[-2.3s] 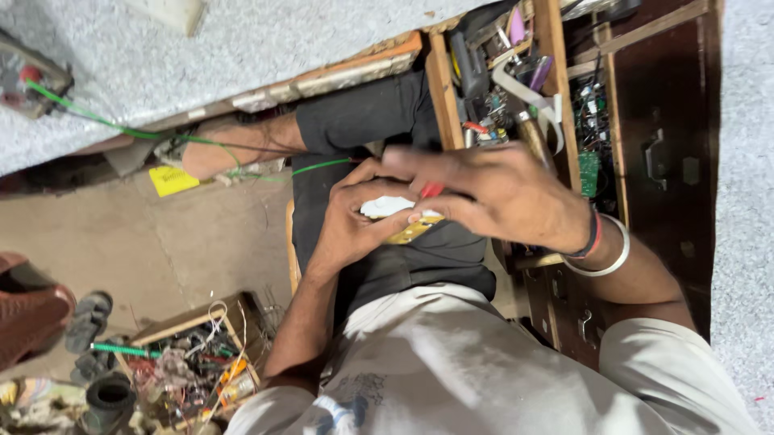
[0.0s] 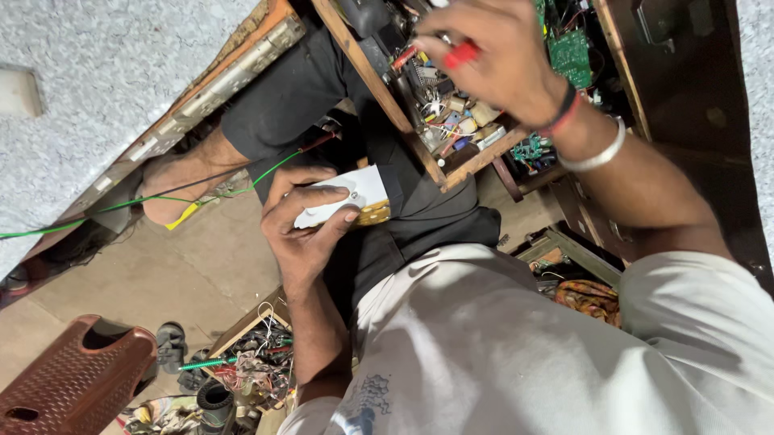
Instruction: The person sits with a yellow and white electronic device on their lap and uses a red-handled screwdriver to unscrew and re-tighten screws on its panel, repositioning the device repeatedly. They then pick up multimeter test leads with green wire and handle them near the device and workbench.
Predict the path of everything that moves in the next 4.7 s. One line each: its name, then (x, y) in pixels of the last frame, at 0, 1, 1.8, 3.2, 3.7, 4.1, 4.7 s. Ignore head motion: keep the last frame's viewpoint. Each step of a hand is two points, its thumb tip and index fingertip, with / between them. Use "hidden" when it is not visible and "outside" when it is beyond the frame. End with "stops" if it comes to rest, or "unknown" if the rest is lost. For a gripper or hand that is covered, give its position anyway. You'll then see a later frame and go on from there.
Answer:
yellow and white electronic device: (351, 201) (271, 140) (355, 175) (322, 189) (324, 177) stops
red-handled screwdriver: (460, 56) outside (432, 87) (407, 127) (427, 126) (442, 106) (430, 121)
left hand: (359, 211)/(341, 190) (275, 144)/(253, 121) (359, 180)/(342, 161) (343, 196)/(273, 144) (323, 207)/(291, 180) (320, 213)/(283, 192) (323, 192)/(291, 191)
right hand: (426, 49)/(430, 40) outside (443, 96)/(438, 80) (417, 138)/(414, 116) (426, 138)/(424, 118) (435, 118)/(429, 105) (440, 117)/(417, 105)

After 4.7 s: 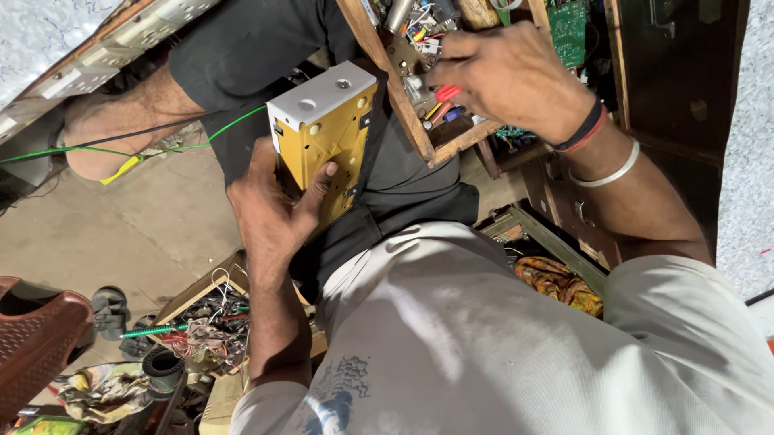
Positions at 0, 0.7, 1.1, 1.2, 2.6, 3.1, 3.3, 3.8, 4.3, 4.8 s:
yellow and white electronic device: (327, 143) (325, 148) (326, 155) (323, 154) (331, 140) (332, 144) (333, 142) (333, 133) (336, 135) (344, 164)
red-handled screwdriver: (447, 93) (446, 87) (458, 59) (476, 42) (522, 3) (523, 32) (525, 49) (565, 43) (565, 53) (520, 54)
wooden-handled knife: (475, 11) (475, 11) hidden hidden hidden (503, 10) outside stops
left hand: (330, 160)/(293, 157) (329, 167)/(294, 159) (330, 171)/(296, 162) (330, 171)/(295, 162) (339, 151)/(305, 144) (340, 156)/(305, 149) (340, 151)/(309, 138) (342, 147)/(310, 128) (342, 151)/(307, 133) (337, 183)/(312, 149)
right hand: (458, 90)/(436, 74) (453, 95)/(438, 73) (467, 70)/(458, 52) (473, 52)/(466, 38) (506, 83)/outside (516, 55)/(532, 18) (534, 57)/(512, 1) (530, 77)/(533, 64) (540, 44)/(549, 7) (536, 61)/(523, 32)

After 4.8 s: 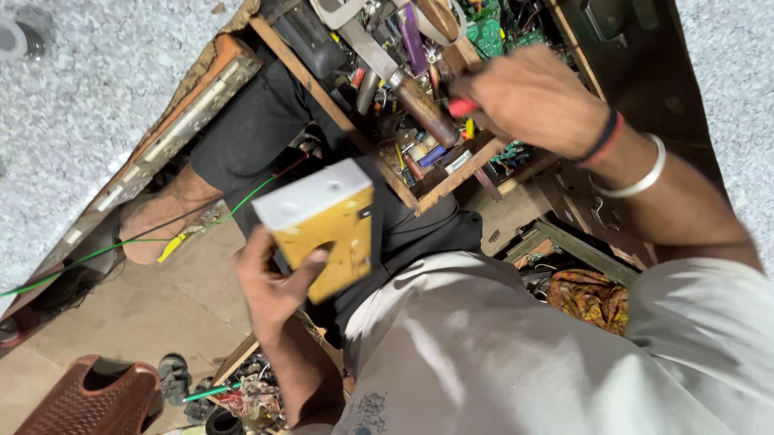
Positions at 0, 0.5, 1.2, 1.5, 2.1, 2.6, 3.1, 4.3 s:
yellow and white electronic device: (324, 230) (330, 197) (317, 187) stops
red-handled screwdriver: (463, 108) (511, 97) (548, 87) (589, 35) (594, 48) (590, 42) (555, 68) (338, 225)
flat green strip: (447, 79) (447, 79) (500, 98) (516, 41) (523, 38) (520, 37) (487, 61) (436, 124)
left hand: (319, 246)/(295, 221) (328, 210)/(305, 187) (303, 178)/(291, 166) (307, 159)/(246, 145) (453, 89)/(453, 90) (449, 98)/(454, 100) (412, 107)/(415, 98) (269, 234)/(275, 220)
right hand: (478, 111)/(462, 90) (498, 119)/(482, 77) (510, 111)/(521, 94) (531, 46)/(541, 44) (535, 37)/(542, 44) (534, 38)/(534, 32) (502, 72)/(512, 77) (311, 234)/(300, 227)

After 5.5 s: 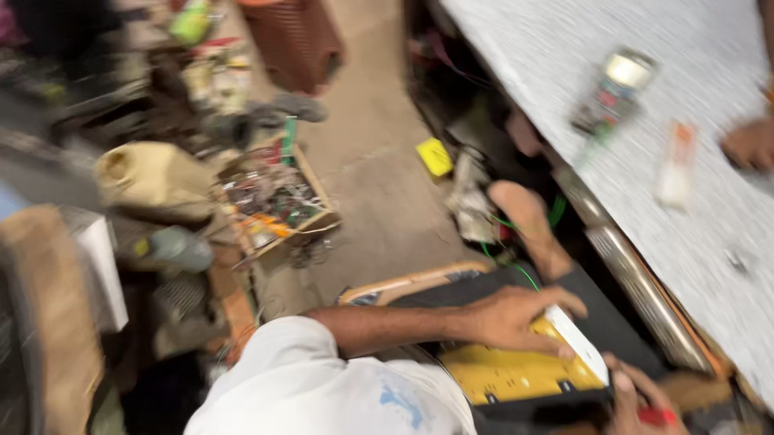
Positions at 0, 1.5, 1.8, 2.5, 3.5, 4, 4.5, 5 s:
yellow and white electronic device: (526, 362) (458, 361) (448, 365) (459, 384) (475, 384) (476, 386) (485, 398) (493, 403)
red-handled screwdriver: (656, 417) outside outside outside (535, 421) (538, 418) (546, 414) outside
left hand: (561, 355)/(574, 313) outside outside outside (484, 368)/(511, 341) (487, 368)/(514, 341) (495, 373)/(529, 351) (507, 387)/(545, 374)
right hand: (621, 363)/(610, 352) outside outside outside (530, 397)/(545, 386) (535, 411)/(540, 388) (535, 400)/(543, 387) outside/(617, 420)

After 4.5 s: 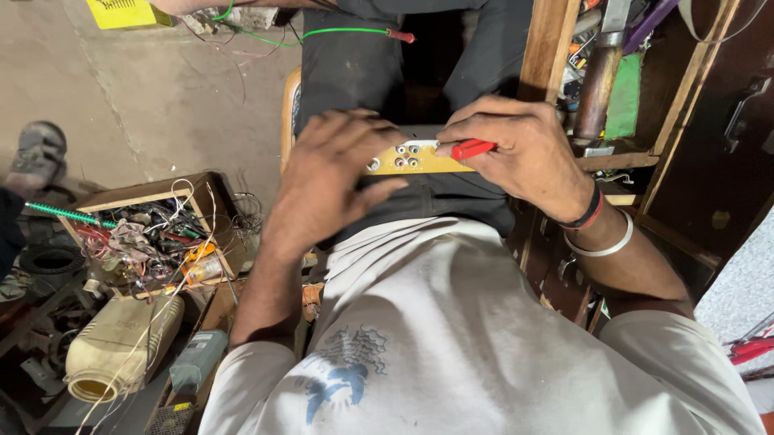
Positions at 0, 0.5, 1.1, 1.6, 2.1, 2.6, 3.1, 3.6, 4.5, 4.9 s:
yellow and white electronic device: (438, 153) (448, 142) (446, 141) (449, 141) (448, 143) (447, 144) (443, 146) (441, 146) (472, 131) (479, 127)
red-handled screwdriver: (472, 149) (560, 131) (508, 131) (493, 119) (465, 130) (477, 121) (463, 126) (463, 134) (643, 76) (571, 119)
left hand: (404, 187)/(398, 134) (426, 173)/(435, 119) (429, 169)/(434, 118) (429, 169)/(433, 116) (430, 168)/(430, 120) (428, 168)/(426, 122) (428, 167)/(425, 123) (424, 167)/(424, 123) (440, 150)/(445, 106) (445, 146)/(451, 101)
right hand: (454, 149)/(445, 134) (513, 146)/(521, 79) (488, 134)/(536, 114) (475, 131)/(495, 79) (466, 141)/(456, 100) (450, 140)/(445, 73) (449, 140)/(447, 72) (453, 149)/(449, 89) (633, 80)/(659, 53) (585, 127)/(579, 84)

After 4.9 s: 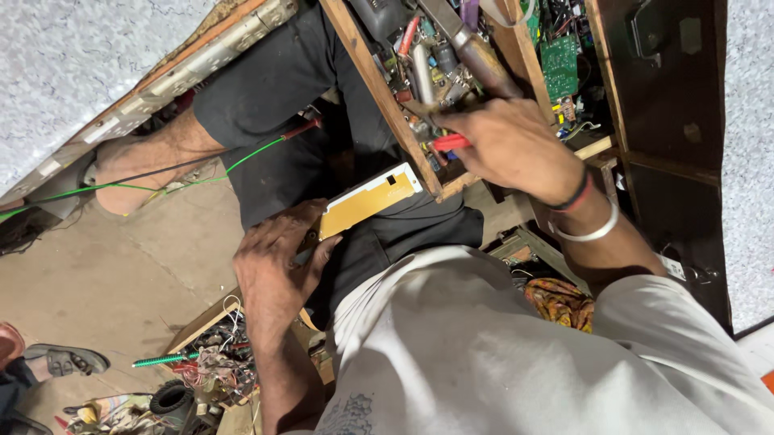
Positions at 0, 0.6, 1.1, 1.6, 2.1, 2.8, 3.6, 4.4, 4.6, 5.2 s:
red-handled screwdriver: (451, 143) (433, 103) (442, 124) (459, 108) (422, 110) (431, 82) (425, 29) (403, 72) (430, 100) (444, 117)
right hand: (467, 144)/(440, 111) (444, 100)/(417, 56) (454, 127)/(417, 89) (463, 113)/(442, 81) (433, 111)/(406, 72) (429, 85)/(435, 60) (442, 27)/outside (414, 77)/(395, 33) (434, 102)/(423, 85) (447, 128)/(441, 112)

